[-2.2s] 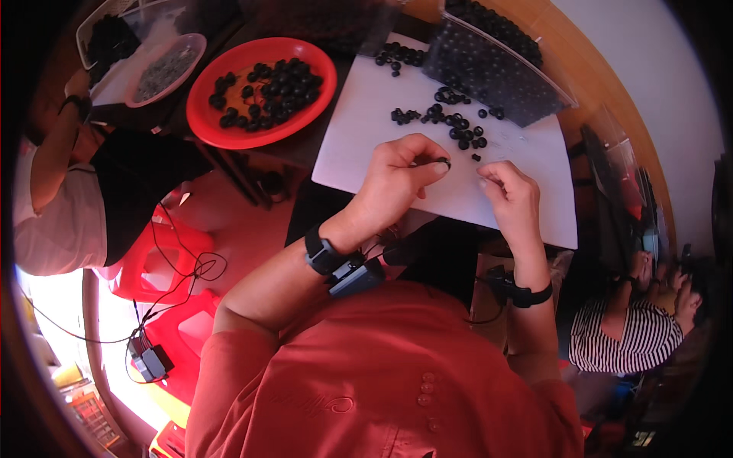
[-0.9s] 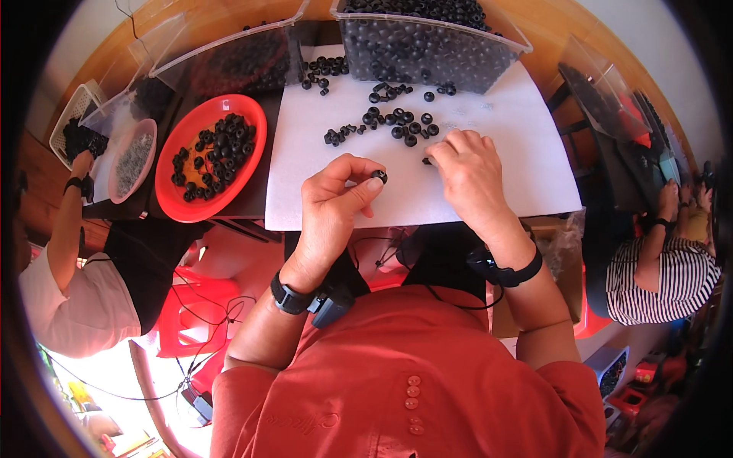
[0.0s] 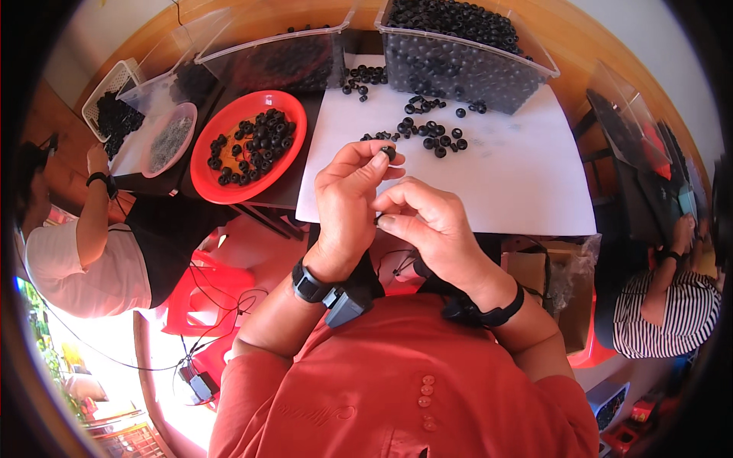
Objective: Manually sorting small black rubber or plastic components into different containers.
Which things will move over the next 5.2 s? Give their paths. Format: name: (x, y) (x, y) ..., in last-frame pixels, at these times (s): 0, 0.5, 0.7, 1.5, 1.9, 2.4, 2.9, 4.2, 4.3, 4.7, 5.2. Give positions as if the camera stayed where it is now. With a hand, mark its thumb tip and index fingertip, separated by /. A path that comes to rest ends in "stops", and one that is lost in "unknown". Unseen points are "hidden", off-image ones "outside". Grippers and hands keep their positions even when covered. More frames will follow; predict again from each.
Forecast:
black plastic ring: (388, 152) (390, 150) (392, 155) (404, 167) (409, 171) (409, 176) (405, 178) (420, 196) (420, 196) (415, 200) (415, 190)
small black insert: (378, 219) (388, 204) (392, 198) (408, 161) (415, 168) hidden hidden hidden hidden hidden hidden
left hand: (379, 154)/(388, 146) (382, 153)/(391, 145) (385, 156)/(390, 147) (404, 173)/(408, 164) (405, 176)/(409, 169) (404, 180)/(407, 173) (401, 179)/(404, 172) (412, 190)/(413, 201) (412, 192)/(412, 202) (402, 193)/(403, 187) (402, 198)/(410, 193)
right hand: (384, 220)/(383, 211) (376, 219)/(381, 214) (400, 196)/(402, 192) (414, 159)/(417, 159) (425, 174)/(420, 166) (419, 183)/(421, 179) (412, 192)/(414, 179) (402, 193)/(426, 193) (402, 194)/(425, 195) (412, 203)/(423, 192) (412, 209)/(417, 199)

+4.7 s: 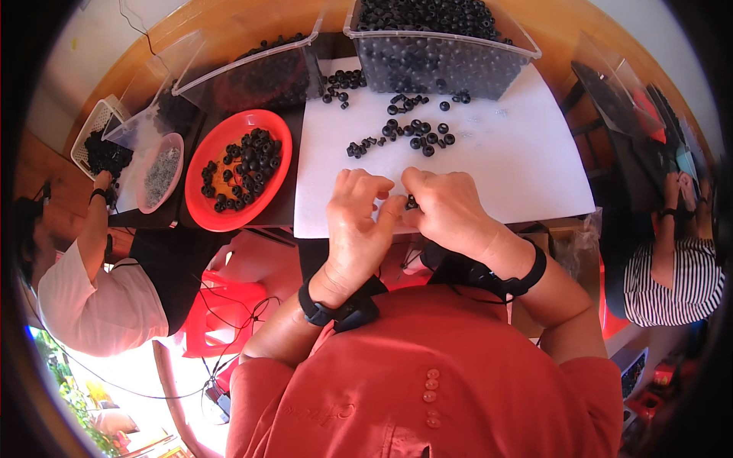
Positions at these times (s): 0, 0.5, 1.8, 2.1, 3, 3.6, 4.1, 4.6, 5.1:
left hand: (396, 197)/(396, 192) (396, 202)/(403, 197) (403, 195)/(403, 191) (400, 199)/(401, 194) (406, 194)/(410, 189) (408, 190)/(401, 188) (405, 199)/(414, 187) (255, 163)/(249, 142) (418, 162)/(423, 149)
right hand: (408, 206)/(416, 193) (408, 211)/(412, 201) (422, 189)/(418, 189) (423, 188)/(420, 191) (423, 183)/(412, 189) (422, 182)/(411, 185) (438, 178)/(442, 178) (494, 154)/(493, 150) (484, 151)/(481, 149)

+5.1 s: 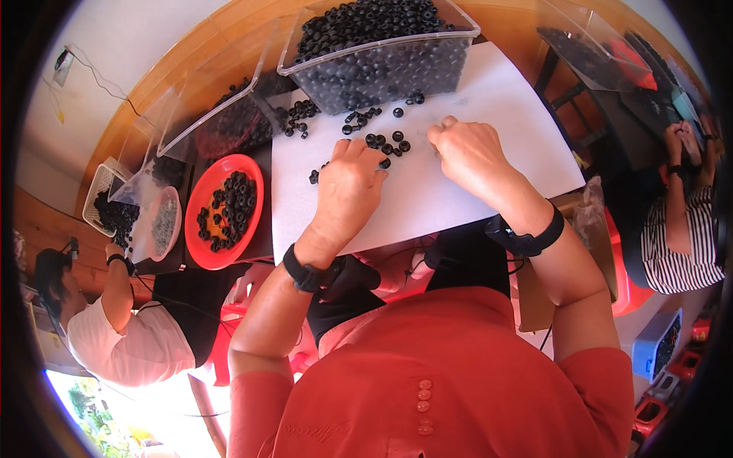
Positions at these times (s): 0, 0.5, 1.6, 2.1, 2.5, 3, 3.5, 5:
black plastic ring: (385, 164) (384, 186) hidden (362, 191) (340, 186) (319, 175) (333, 178) (345, 190)
small black insert: hidden hidden hidden (385, 151) (375, 185) (327, 237) hidden (346, 185)
left hand: (378, 174)/(380, 162) (378, 194)/(382, 181) (368, 206)/(368, 197) (361, 198)/(362, 189) (340, 190)/(345, 180) (310, 180)/(320, 169) (327, 183)/(333, 172) (344, 195)/(346, 183)
right hand: (448, 147)/(444, 146) (446, 155)/(444, 155) (378, 215)/(366, 201) (399, 142)/(389, 144) (386, 183)/(380, 176) (336, 236)/(335, 229) (342, 239)/(345, 231) (349, 179)/(352, 178)

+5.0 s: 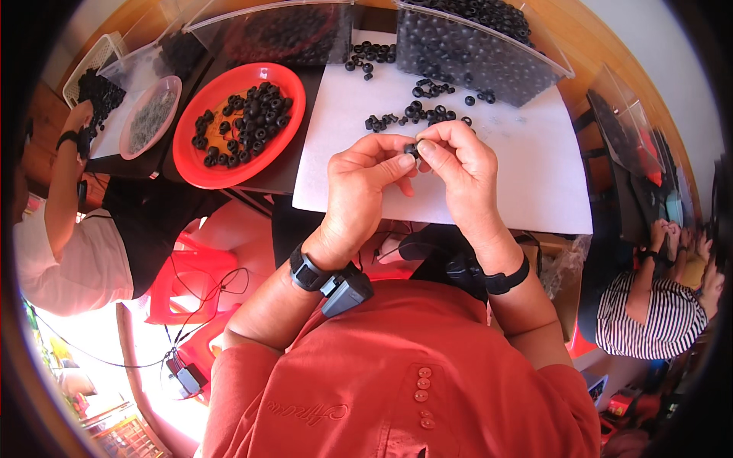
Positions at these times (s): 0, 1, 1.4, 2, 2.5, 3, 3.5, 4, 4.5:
black plastic ring: (410, 151) (410, 153) (411, 154) (410, 159) (410, 162) (425, 161) (417, 172) hidden hidden
left hand: (407, 156)/(412, 144) (407, 154)/(411, 149) (407, 157)/(413, 150) (407, 162)/(410, 155) (407, 164)/(411, 158) (413, 162)/(422, 163) (411, 167)/(417, 174) (288, 118)/(282, 99) (460, 134)/(466, 129)
right hand: (424, 142)/(425, 143) (415, 141)/(427, 147) (432, 153)/(431, 150) (415, 169)/(424, 167) (420, 177)/(429, 172) (418, 162)/(433, 159) (406, 179)/(422, 169) (492, 142)/(488, 137) (491, 154)/(488, 153)

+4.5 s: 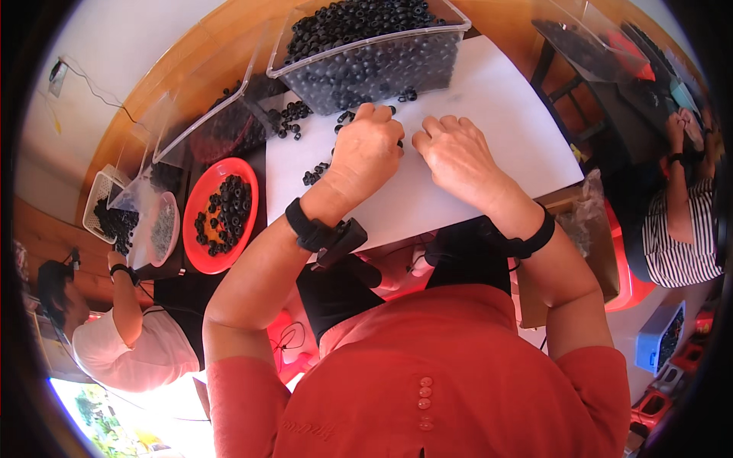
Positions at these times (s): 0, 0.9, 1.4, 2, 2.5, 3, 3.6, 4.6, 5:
black plastic ring: (400, 143) (370, 195) (376, 195) (371, 206) (362, 201) (359, 204) (340, 197) stops
small black insert: hidden hidden hidden hidden hidden (396, 137) (368, 202) (334, 183) (336, 185)
left hand: (393, 147)/(396, 139) (369, 203)/(368, 192) (373, 203)/(376, 188) (372, 208)/(376, 198) (361, 205)/(364, 195) (358, 208)/(360, 198) (340, 200)/(344, 190) (331, 198)/(335, 187) (337, 199)/(341, 186)
right hand: (432, 151)/(430, 150) (426, 161)/(428, 159) (392, 187)/(388, 182) (370, 198)/(379, 192) (401, 157)/(397, 155) (405, 143)/(407, 138) (372, 207)/(374, 201) (339, 187)/(341, 183) (339, 184)/(338, 184)

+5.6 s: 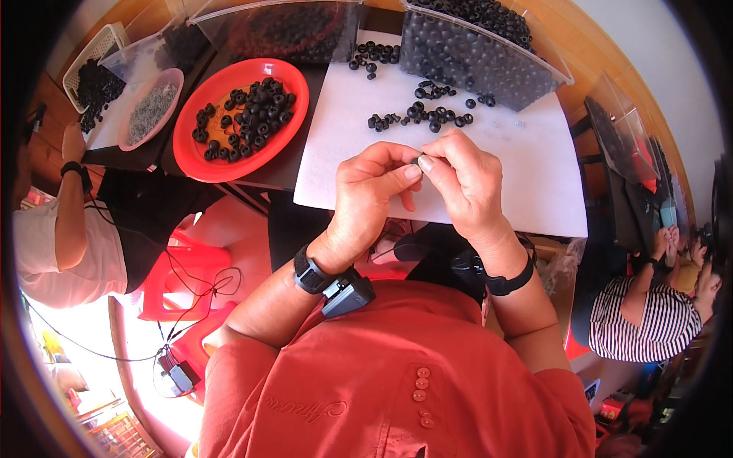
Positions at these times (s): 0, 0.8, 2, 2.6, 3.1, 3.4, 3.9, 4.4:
black plastic ring: (418, 164) (417, 164) (414, 170) (426, 170) (417, 180) hidden hidden hidden
black plastic ring: (434, 127) (434, 127) (434, 127) (434, 127) (434, 127) (434, 127) (434, 126) (439, 151)
left hand: (413, 167)/(417, 158) (415, 167)/(420, 161) (410, 170)/(414, 162) (422, 172)/(428, 177) (410, 177)/(415, 182) (272, 102)/(271, 98) (420, 138)/(428, 123) (429, 155)/(435, 145)
right hand: (425, 156)/(433, 159) (428, 161)/(431, 161) (427, 181)/(423, 165) (422, 172)/(437, 170) (408, 185)/(426, 182) (476, 152)/(476, 151) (459, 159)/(456, 155) (467, 155)/(474, 152)

